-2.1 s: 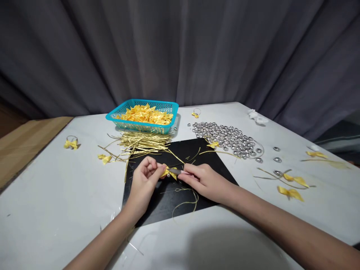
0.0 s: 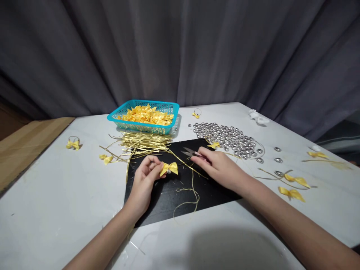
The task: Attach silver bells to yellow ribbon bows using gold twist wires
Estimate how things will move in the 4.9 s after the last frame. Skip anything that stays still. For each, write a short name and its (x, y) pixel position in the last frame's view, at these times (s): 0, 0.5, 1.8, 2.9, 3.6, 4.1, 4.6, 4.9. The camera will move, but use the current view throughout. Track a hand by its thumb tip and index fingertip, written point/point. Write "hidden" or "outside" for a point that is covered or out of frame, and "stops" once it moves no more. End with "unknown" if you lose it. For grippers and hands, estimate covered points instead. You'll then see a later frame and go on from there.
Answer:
yellow ribbon bow with silver bell: (169, 169) (165, 162) (169, 163) (164, 169) (164, 166) stops
pink thread snips: (195, 154) (206, 159) (216, 168) stops
gold twist wire: (192, 162) (192, 162) (192, 162) (189, 164) (151, 171) (161, 172) (170, 154) (167, 153)
thin yellow thread: (192, 200) (192, 200) (193, 208) hidden hidden (198, 189) stops
left hand: (166, 163)/(159, 165) (166, 161)/(160, 163) (168, 166)/(164, 161) (162, 173)/(166, 173) (174, 169)/(181, 184) (157, 163)/(171, 162) (155, 160)/(160, 154) (154, 161)/(157, 161)
right hand: (191, 159)/(204, 165) (200, 160)/(207, 158) outside (192, 176)/(192, 174) (169, 165)/(169, 166) (183, 151)/(184, 151) (177, 159)/(178, 159) (170, 167)/(170, 169)

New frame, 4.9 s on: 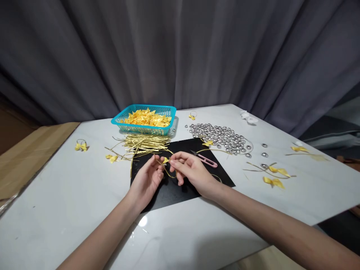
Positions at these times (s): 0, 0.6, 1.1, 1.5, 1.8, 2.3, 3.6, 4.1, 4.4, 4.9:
yellow ribbon bow with silver bell: (164, 160) (164, 160) (164, 160) (164, 160) (164, 160) (164, 160) (163, 161) (169, 166) stops
gold twist wire: (166, 151) (170, 148) (171, 170) (170, 172) (171, 172) (171, 171) (173, 163) (173, 168) (173, 169) (173, 173)
left hand: (155, 157)/(158, 156) (158, 162)/(160, 156) (169, 162)/(164, 171) (172, 166)/(171, 174) (174, 169)/(171, 176) (175, 168)/(174, 175) (160, 162)/(157, 158) (173, 167)/(172, 166) (170, 163)/(169, 163) (172, 166)/(171, 165)
right hand: (169, 160)/(169, 162) (172, 154)/(172, 159) (171, 160)/(174, 164) (171, 170)/(175, 171) (173, 171)/(176, 172) (173, 168)/(175, 171) (176, 164)/(177, 167) (173, 169)/(174, 171) (172, 168)/(173, 171) (176, 164)/(176, 166)

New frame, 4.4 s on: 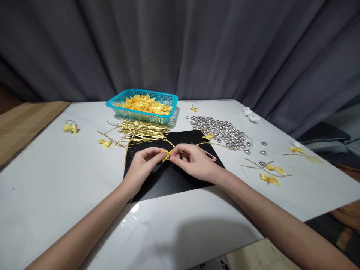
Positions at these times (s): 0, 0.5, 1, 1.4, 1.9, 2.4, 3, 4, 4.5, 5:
gold twist wire: (172, 160) (172, 164) (174, 167) (172, 167) stops
thin yellow thread: (203, 177) (203, 177) (203, 177) (203, 177) (203, 177) (203, 177) (203, 177) (203, 177) (203, 177) (189, 179)
left hand: (169, 153)/(168, 153) (171, 157)/(169, 155) (168, 159)/(169, 154) (171, 155)/(169, 154) (173, 160)/(170, 159) (175, 162)/(171, 163) (175, 163)/(171, 161) (174, 158)/(171, 161) (171, 152)/(167, 156) (174, 155)/(169, 156)
right hand: (170, 158)/(171, 161) (174, 155)/(174, 157) (171, 157)/(172, 159) (171, 154)/(172, 157) (172, 157)/(172, 160) (172, 158)/(172, 161) (174, 158)/(173, 162) (172, 157)/(171, 157) (207, 157)/(203, 157) (179, 208)/(179, 184)

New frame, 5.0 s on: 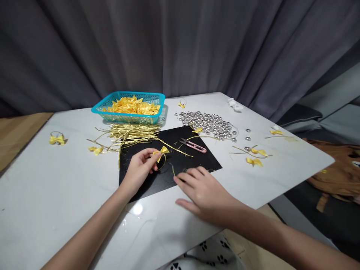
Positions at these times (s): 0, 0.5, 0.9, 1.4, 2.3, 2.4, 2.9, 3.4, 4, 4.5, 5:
yellow ribbon bow with silver bell: (161, 152) (163, 153) (161, 153) (163, 155) (159, 154) (159, 154) (161, 153) (163, 155) (163, 161) stops
thin yellow thread: (181, 172) (185, 208) (187, 206) (192, 170) (173, 173) (173, 173) (176, 174) (177, 172) (180, 174) stops
left hand: (165, 152)/(161, 154) (165, 153)/(161, 155) (165, 153)/(161, 155) (165, 153)/(162, 157) (159, 152)/(158, 157) (159, 152)/(158, 157) (161, 153)/(159, 153) (164, 155)/(163, 156) (167, 159)/(165, 160) stops
right hand: (175, 200)/(174, 178) (199, 262)/(192, 263) (207, 259)/(189, 259) (207, 124)/(205, 124) (166, 158)/(166, 160) (166, 159)/(166, 161) (168, 156)/(168, 159) (177, 149)/(169, 150) (168, 158)/(170, 161) stops

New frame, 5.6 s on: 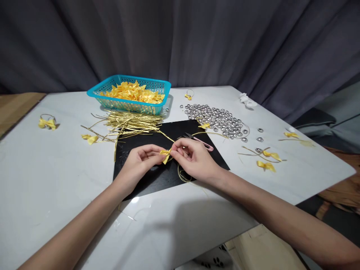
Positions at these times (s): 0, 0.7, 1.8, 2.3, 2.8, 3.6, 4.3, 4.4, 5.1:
left hand: (168, 156)/(167, 153) (172, 157)/(168, 155) (162, 148)/(160, 151) (163, 150)/(161, 153) (164, 151)/(162, 155) (164, 148)/(163, 152) (165, 150)/(163, 153) (167, 151)/(164, 155) (170, 154)/(167, 156)

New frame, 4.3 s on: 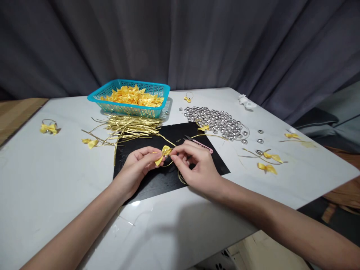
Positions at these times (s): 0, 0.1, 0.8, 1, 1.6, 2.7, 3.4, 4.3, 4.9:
yellow ribbon bow with silver bell: (163, 154) (164, 156) (166, 158) (166, 157) (167, 157) (165, 163) (165, 166) (165, 155) (166, 156)
left hand: (164, 154)/(162, 157) (166, 154)/(163, 158) (169, 158)/(166, 160) (167, 157)/(164, 160) (167, 155)/(163, 158) (169, 160)/(166, 163) (170, 162)/(164, 165) (166, 153)/(163, 155) (167, 155)/(164, 156)
right hand: (173, 156)/(170, 158) (173, 156)/(170, 158) (171, 156)/(167, 156) (174, 154)/(172, 157) (179, 147)/(176, 142) (171, 158)/(172, 161) (172, 161)/(171, 164) (175, 154)/(172, 157) (175, 157)/(173, 161)

